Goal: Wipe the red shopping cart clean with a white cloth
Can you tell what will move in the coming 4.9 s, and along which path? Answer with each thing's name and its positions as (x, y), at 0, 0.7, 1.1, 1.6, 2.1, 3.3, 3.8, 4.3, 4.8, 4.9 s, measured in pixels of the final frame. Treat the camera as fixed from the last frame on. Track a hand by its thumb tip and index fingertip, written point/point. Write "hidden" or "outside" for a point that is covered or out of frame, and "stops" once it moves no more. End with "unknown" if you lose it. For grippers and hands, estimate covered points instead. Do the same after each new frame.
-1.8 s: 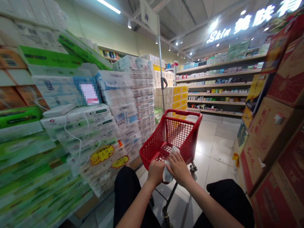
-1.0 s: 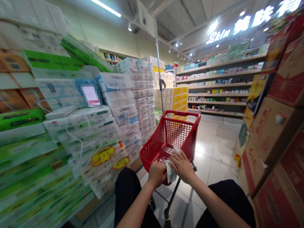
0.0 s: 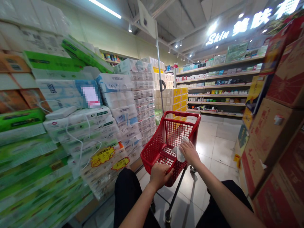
red shopping cart: (172, 146) (172, 146) (176, 147) (183, 146) (183, 147) (183, 147) stops
white cloth: (182, 150) (185, 147) (192, 142) (176, 151) (194, 147) (179, 152) (188, 148) (187, 148) (171, 157) (170, 158)
left hand: (173, 169)/(169, 174) (172, 171)/(167, 175) (163, 166)/(159, 169) (168, 160)/(167, 156) (165, 158)/(165, 156) (165, 158)/(164, 156) (166, 158)/(165, 156) (165, 158)/(165, 157) (164, 159)/(163, 150) (164, 158)/(165, 150)
right hand: (181, 147)/(179, 146) (184, 145)/(182, 144) (191, 141)/(189, 139) (174, 156)/(170, 148) (195, 148)/(192, 139) (177, 163)/(176, 151) (185, 156)/(185, 145) (189, 155)/(188, 144) (169, 166)/(167, 153) (172, 162)/(169, 151)

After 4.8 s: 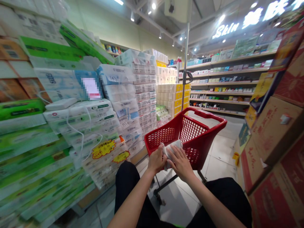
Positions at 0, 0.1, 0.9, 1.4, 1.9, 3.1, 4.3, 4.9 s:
white cloth: (171, 153) (170, 153) (175, 149) (153, 151) (172, 150) (179, 144) (167, 149) (159, 152)
left hand: (164, 154)/(164, 146) (165, 153)/(166, 146) (172, 149)/(172, 147) (148, 152)/(149, 153) (169, 150)/(170, 149) (192, 144)/(192, 138) (172, 148)/(173, 144) (157, 153)/(160, 148)
right hand: (170, 161)/(168, 149) (173, 157)/(170, 147) (184, 147)/(182, 139) (180, 150)/(178, 138) (184, 152)/(180, 141) (195, 142)/(196, 140) (186, 147)/(188, 142) (184, 151)/(184, 144)

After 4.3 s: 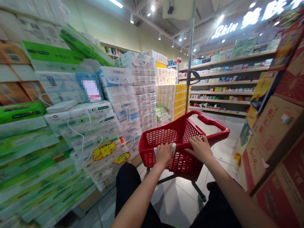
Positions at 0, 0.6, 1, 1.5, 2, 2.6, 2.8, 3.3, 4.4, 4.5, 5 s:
red shopping cart: (181, 148) (185, 148) (185, 145) (186, 145) (183, 144) (182, 144) (181, 145) (180, 144) (182, 142) stops
white cloth: (167, 150) (159, 153) (161, 155) (165, 158) (157, 159) (172, 154) (176, 154) (159, 164) (159, 158) (161, 158) (177, 160)
left hand: (172, 149)/(173, 145) (157, 154)/(160, 149) (160, 156)/(161, 152) (165, 157)/(164, 155) (155, 160)/(157, 156) (176, 152)/(174, 151) (175, 157)/(175, 153) (157, 166)/(158, 162) (156, 156)/(157, 154) (158, 157)/(159, 155) (177, 166)/(179, 162)
right hand: (186, 148)/(188, 143) (185, 152)/(184, 145) (188, 150)/(189, 145) (182, 157)/(179, 149) (180, 156)/(177, 149) (180, 156)/(179, 149) (180, 158)/(180, 150) (180, 158)/(180, 149) (179, 174)/(180, 161) (174, 172)/(178, 164) (181, 169)/(180, 165)

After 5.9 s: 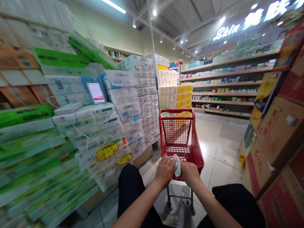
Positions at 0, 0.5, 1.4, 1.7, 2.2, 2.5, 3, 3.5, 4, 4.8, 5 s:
white cloth: (177, 165) (169, 161) (174, 165) (182, 168) (187, 149) (179, 162) (186, 147) (177, 169) (189, 146) (199, 144) (195, 148)
left hand: (175, 168)/(176, 164) (167, 160)/(167, 161) (175, 158)/(174, 152) (175, 159)/(176, 157) (173, 163)/(170, 169) (166, 160)/(164, 166) (165, 162)/(163, 169) (163, 162)/(160, 169) (161, 160)/(160, 167) (176, 165)/(171, 164) (175, 164)/(170, 164)

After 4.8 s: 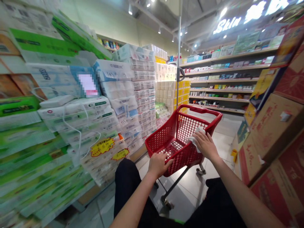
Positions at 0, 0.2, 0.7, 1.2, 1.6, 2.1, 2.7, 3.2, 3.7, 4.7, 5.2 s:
red shopping cart: (182, 141) (182, 141) (184, 141) (184, 141) (184, 140) (187, 141) stops
white cloth: (196, 139) (192, 143) (187, 148) (173, 154) (188, 147) (174, 151) (176, 149) (195, 143) (175, 146) (196, 143) (177, 150)
left hand: (172, 160)/(167, 159) (171, 159)/(166, 159) (166, 158)/(161, 159) (165, 158)/(163, 158) (167, 157)/(164, 154) (165, 156)/(167, 146) (165, 157)/(166, 146) (163, 153)/(164, 147) (167, 153)/(170, 140) (165, 155)/(169, 143) (165, 155)/(170, 144)
right hand: (194, 141)/(191, 137) (189, 145)/(187, 140) (187, 149)/(185, 142) (172, 159)/(171, 150) (187, 147)/(185, 142) (176, 153)/(169, 145) (175, 152)/(174, 143) (196, 143)/(194, 137) (179, 149)/(176, 141) (199, 141)/(197, 133) (182, 149)/(179, 141)

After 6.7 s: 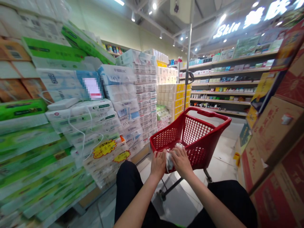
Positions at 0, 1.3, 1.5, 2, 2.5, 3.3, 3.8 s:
red shopping cart: (188, 141) (175, 140) stops
white cloth: (171, 158) (187, 155) (182, 153) (183, 155) (185, 154) (178, 153) (169, 153)
left hand: (164, 160)/(168, 151) (171, 159)/(170, 156) (172, 157)/(173, 154) (173, 157)/(174, 152) (171, 159)/(173, 147) (175, 157)/(176, 154) (165, 157)/(169, 151)
right hand: (173, 156)/(170, 151) (184, 159)/(182, 153) (176, 158)/(175, 150) (183, 156)/(183, 147) (186, 159)/(186, 148) (181, 160)/(181, 148) (184, 158)/(181, 154)

